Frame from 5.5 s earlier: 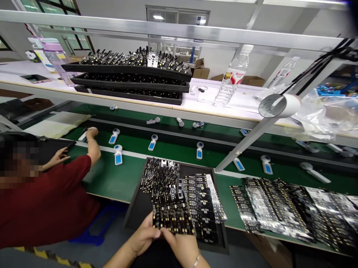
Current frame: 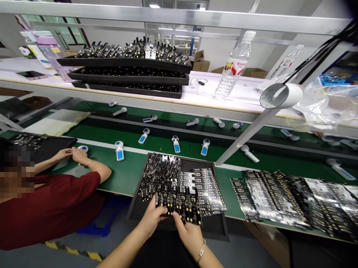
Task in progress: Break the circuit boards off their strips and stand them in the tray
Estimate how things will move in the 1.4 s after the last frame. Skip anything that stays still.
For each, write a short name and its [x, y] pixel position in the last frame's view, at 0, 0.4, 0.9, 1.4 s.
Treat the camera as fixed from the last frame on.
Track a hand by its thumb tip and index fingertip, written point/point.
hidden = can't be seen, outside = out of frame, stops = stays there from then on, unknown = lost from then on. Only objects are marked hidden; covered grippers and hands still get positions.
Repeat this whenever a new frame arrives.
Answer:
black circuit board strip: [178, 205] [173, 203] [165, 202] [157, 212]
left hand: [169, 208]/[166, 195] [167, 211]/[165, 199] [167, 210]/[163, 200] [160, 222]/[160, 212]
right hand: [175, 215]/[176, 229] [170, 215]/[169, 216] [171, 213]/[167, 219] [167, 214]/[171, 230]

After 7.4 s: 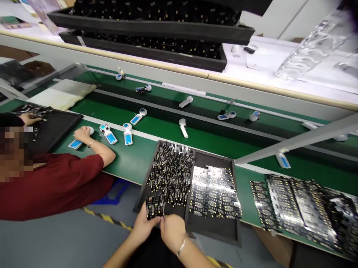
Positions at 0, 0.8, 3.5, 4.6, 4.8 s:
black circuit board strip: [155, 207] [163, 193] hidden hidden hidden
black circuit board strip: hidden [203, 192] [193, 232] [180, 213] [170, 209]
left hand: [159, 214]/[152, 198] [158, 202]/[164, 192] [188, 250]/[188, 219] [183, 230]/[176, 209] [177, 224]/[170, 210]
right hand: [162, 215]/[162, 224] [204, 206]/[210, 202] [185, 247]/[190, 233] [190, 229]/[186, 246] [183, 223]/[181, 232]

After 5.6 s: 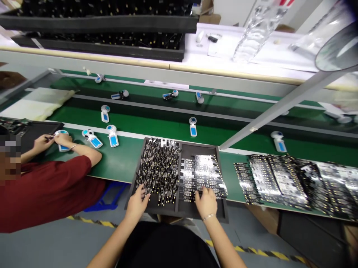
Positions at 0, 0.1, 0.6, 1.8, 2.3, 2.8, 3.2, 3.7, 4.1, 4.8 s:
black circuit board strip: [201, 179] [201, 179] [201, 176] [188, 214] [179, 214] [180, 209] [173, 209] [169, 210] [167, 206] [154, 208]
left hand: [149, 194]/[145, 185] [148, 194]/[146, 187] [147, 199]/[145, 190] [174, 225]/[170, 206] [169, 222]/[168, 202] [173, 217]/[172, 201] [174, 214]/[169, 201] [171, 216]/[167, 207] [165, 213]/[162, 203] [152, 215]/[154, 203]
right hand: [197, 191]/[202, 188] [200, 187]/[209, 181] [199, 184]/[209, 177] [180, 227]/[176, 218] unknown

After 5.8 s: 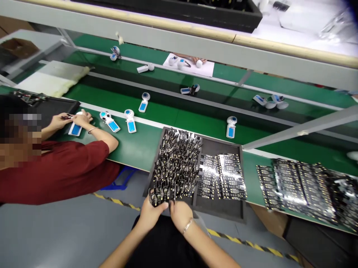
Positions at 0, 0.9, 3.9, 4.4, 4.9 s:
black circuit board strip: [162, 195] [173, 186] hidden hidden hidden
black circuit board strip: hidden [212, 175] hidden hidden [199, 204]
left hand: [166, 201]/[161, 189] [156, 178]/[156, 176] unknown

